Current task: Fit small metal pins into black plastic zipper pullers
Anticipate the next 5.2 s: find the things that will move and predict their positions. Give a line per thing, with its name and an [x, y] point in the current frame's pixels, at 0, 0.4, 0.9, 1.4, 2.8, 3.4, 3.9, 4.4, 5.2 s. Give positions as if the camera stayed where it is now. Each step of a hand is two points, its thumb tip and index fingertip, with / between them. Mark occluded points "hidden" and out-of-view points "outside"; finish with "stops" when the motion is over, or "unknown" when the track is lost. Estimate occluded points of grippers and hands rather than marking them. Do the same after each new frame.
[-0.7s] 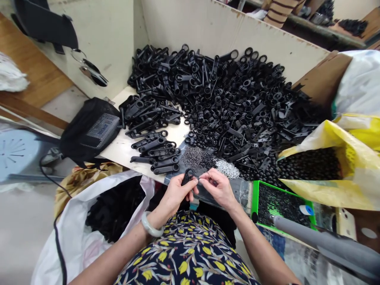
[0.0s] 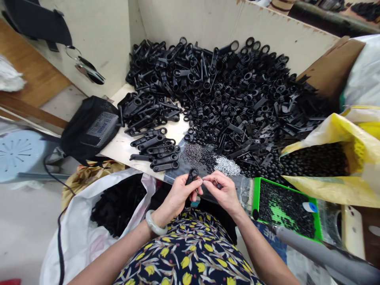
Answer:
black plastic puller with ring end: [191, 179] [192, 177] [195, 180] [196, 185] [191, 180] [191, 178] [191, 180] [188, 179] hidden
thin metal pin tool: [204, 180] [204, 179] [207, 179] [202, 179] [198, 179] [198, 179] [198, 181] [218, 180] [204, 167]
left hand: [204, 180]/[202, 183] [204, 178]/[201, 185] [205, 182]/[204, 185] [200, 197]/[203, 189] [195, 180]/[196, 188] [195, 179]/[196, 185] [195, 180]/[195, 186] [188, 178]/[190, 179] [146, 129]/[149, 129]
right hand: [205, 182]/[203, 182] [205, 181]/[203, 179] [207, 181]/[205, 179] [203, 183]/[200, 180] [209, 188]/[198, 179] [207, 187]/[197, 180] [207, 190]/[199, 181] [225, 189]/[216, 180] [213, 173]/[205, 168]

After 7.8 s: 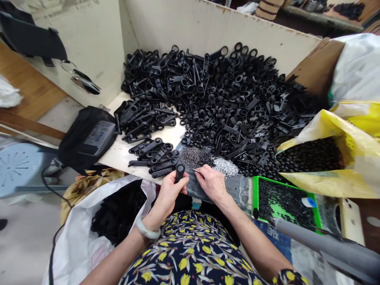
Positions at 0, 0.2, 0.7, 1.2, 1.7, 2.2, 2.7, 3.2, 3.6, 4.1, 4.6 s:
black plastic puller with ring end: [179, 173] [182, 174] [196, 171] [188, 173] [186, 178] [186, 179] [186, 180] [188, 178] [191, 179] [195, 185] [195, 182]
thin metal pin tool: [196, 170] [202, 173] [207, 169] [204, 169] [198, 178] [197, 179] [198, 181] stops
left hand: [191, 178]/[188, 177] [193, 176]/[191, 178] [196, 174]/[193, 174] [196, 172]/[193, 178] [197, 179]/[194, 183] [197, 182]/[194, 186] [199, 184]/[196, 186] [200, 179]/[198, 182] [202, 179]/[201, 182] [198, 195]/[202, 188] [196, 194]/[202, 186]
right hand: [197, 173]/[197, 173] [203, 174]/[202, 176] [210, 172]/[206, 172] [205, 172]/[203, 173] [201, 178]/[198, 180] [201, 180]/[197, 182] [200, 182]/[197, 184] [202, 180]/[199, 179] [204, 182]/[201, 179] [202, 183]/[198, 179] [202, 182]/[199, 182]

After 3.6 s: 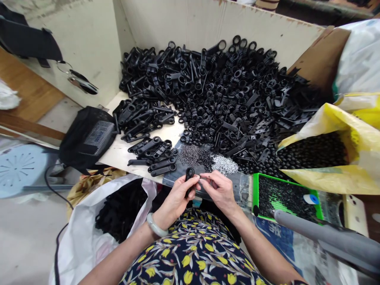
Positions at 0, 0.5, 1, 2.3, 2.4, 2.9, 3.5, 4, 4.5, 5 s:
thin metal pin tool: [201, 177] [198, 178] [199, 178] [197, 180] [196, 180] [206, 172] [197, 180] [198, 179] stops
left hand: [200, 177]/[199, 180] [197, 193]/[200, 186] [195, 192]/[201, 184] [197, 180]/[200, 180] [197, 180]/[200, 178] stops
right hand: [202, 180]/[199, 177] [200, 181]/[197, 177] [201, 181]/[198, 180] [204, 189]/[195, 180] [204, 190]/[194, 179] [208, 187]/[203, 174] stops

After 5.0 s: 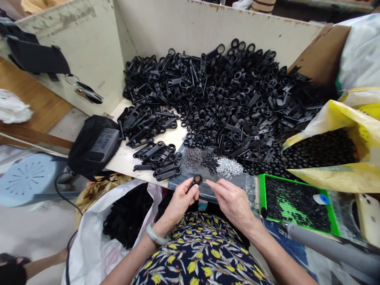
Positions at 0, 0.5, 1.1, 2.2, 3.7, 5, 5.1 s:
black plastic puller with ring end: [195, 182] [195, 182] [194, 182] [195, 174] [192, 173] [185, 181] [185, 181]
thin metal pin tool: [205, 181] [203, 184] [202, 183] [205, 179] [208, 176] [197, 179] [196, 179]
left hand: [200, 184]/[201, 184] [199, 186]/[201, 183] [198, 185]/[201, 182] [194, 183]/[197, 170] [187, 181]/[193, 167] [196, 181]/[195, 185] [196, 182]/[196, 185]
right hand: [214, 189]/[205, 182] [214, 191]/[204, 185] [212, 191]/[203, 184] [211, 184]/[204, 179] [210, 178]/[207, 180] [200, 181]/[197, 182] [199, 181]/[196, 182]

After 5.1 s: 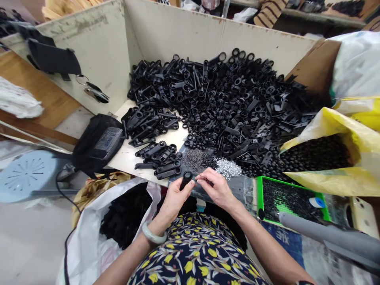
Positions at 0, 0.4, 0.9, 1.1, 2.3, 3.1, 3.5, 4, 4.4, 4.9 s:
black plastic puller with ring end: [185, 180] [186, 181] [188, 180] [191, 181] [198, 184] [199, 184] [199, 182] [196, 181] stops
thin metal pin tool: [196, 178] [197, 180] [199, 180] [201, 181] [203, 183] stops
left hand: [196, 181]/[195, 184] [196, 182]/[194, 187] [199, 180]/[195, 186] [200, 180]/[198, 188] [203, 194]/[206, 189] [204, 187]/[205, 192] [203, 184]/[204, 191] [200, 183]/[203, 182] [201, 184]/[204, 183] [199, 185]/[201, 187]
right hand: [199, 180]/[195, 181] [198, 182]/[195, 183] [200, 183]/[198, 182] [202, 185]/[200, 183] [204, 185]/[202, 187] [206, 189]/[201, 188] [209, 188]/[202, 185] [215, 192]/[204, 183] [214, 192]/[204, 184] [213, 196]/[202, 186]

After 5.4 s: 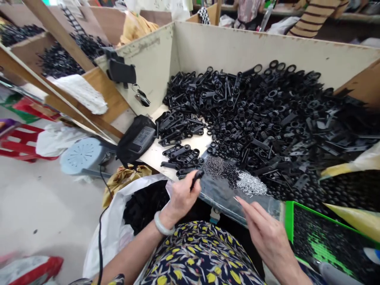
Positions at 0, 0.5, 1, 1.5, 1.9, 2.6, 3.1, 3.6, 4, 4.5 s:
black plastic puller with ring end: [197, 177] [183, 143] [183, 147] [183, 150] stops
black plastic puller with ring end: hidden hidden hidden [206, 166] [206, 193] [210, 187] [205, 187] [210, 186] stops
thin metal pin tool: [235, 198] [228, 177] [234, 176] [225, 175] [223, 178] [221, 194] [224, 179] [227, 188] [224, 191] [222, 193]
left hand: [197, 178]/[200, 169] [186, 138]/[188, 133] [203, 132]/[199, 129] [210, 166]/[211, 166] [213, 195]/[213, 190] [224, 192]/[216, 186] [218, 192]/[211, 185] [223, 191]/[216, 184] stops
right hand: [246, 213]/[234, 197] [235, 187]/[227, 178] [238, 181]/[233, 178] [226, 179]/[225, 181] [224, 180]/[224, 182] [224, 195]/[221, 195] [226, 180]/[224, 181] [228, 190]/[227, 189] [225, 192]/[224, 192] [224, 195]/[222, 194]

